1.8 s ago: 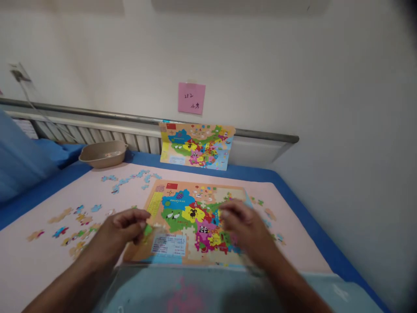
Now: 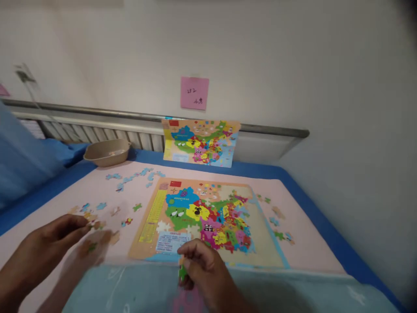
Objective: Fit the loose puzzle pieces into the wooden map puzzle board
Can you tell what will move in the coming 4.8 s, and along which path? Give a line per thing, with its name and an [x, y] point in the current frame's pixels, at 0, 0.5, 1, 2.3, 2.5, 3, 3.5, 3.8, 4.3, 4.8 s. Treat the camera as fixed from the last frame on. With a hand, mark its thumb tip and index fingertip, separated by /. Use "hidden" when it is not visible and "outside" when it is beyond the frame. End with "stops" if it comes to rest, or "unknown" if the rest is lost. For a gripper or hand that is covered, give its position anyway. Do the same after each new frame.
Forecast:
green and tan puzzle piece: [182, 269] [200, 272] [192, 242] [194, 247] [193, 247] [189, 255] [193, 250] [193, 251] [196, 247] [195, 245]
right hand: [179, 255]/[179, 253] [192, 242]/[190, 252] [196, 236]/[197, 247] [199, 236]/[201, 244] [199, 235]/[203, 246] [193, 240]/[197, 253] [195, 240]/[197, 250] [197, 243]/[198, 252] [200, 235]/[202, 244] [198, 235]/[201, 245]

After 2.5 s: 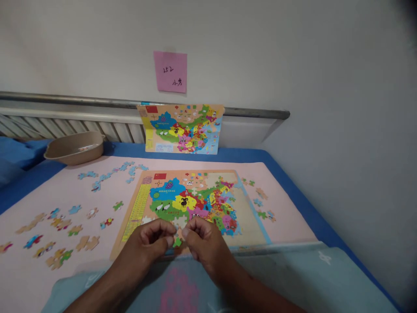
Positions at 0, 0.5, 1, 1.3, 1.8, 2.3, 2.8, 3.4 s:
green and tan puzzle piece: [177, 241] [174, 250] [178, 244] [178, 245] [181, 240] [181, 238] [179, 243] [181, 236]
left hand: [177, 238]/[174, 239] [177, 240]/[177, 237] [173, 236]/[174, 236] [171, 237]/[174, 244] [169, 234]/[174, 239] [168, 235]/[174, 238] [172, 235]/[176, 240] [175, 228]/[178, 233]
right hand: [182, 229]/[188, 238] [177, 234]/[182, 246] [180, 233]/[182, 243] [182, 236]/[184, 244] [184, 228]/[188, 236] [182, 228]/[187, 236] [182, 232]/[186, 240] [186, 233]/[187, 235]

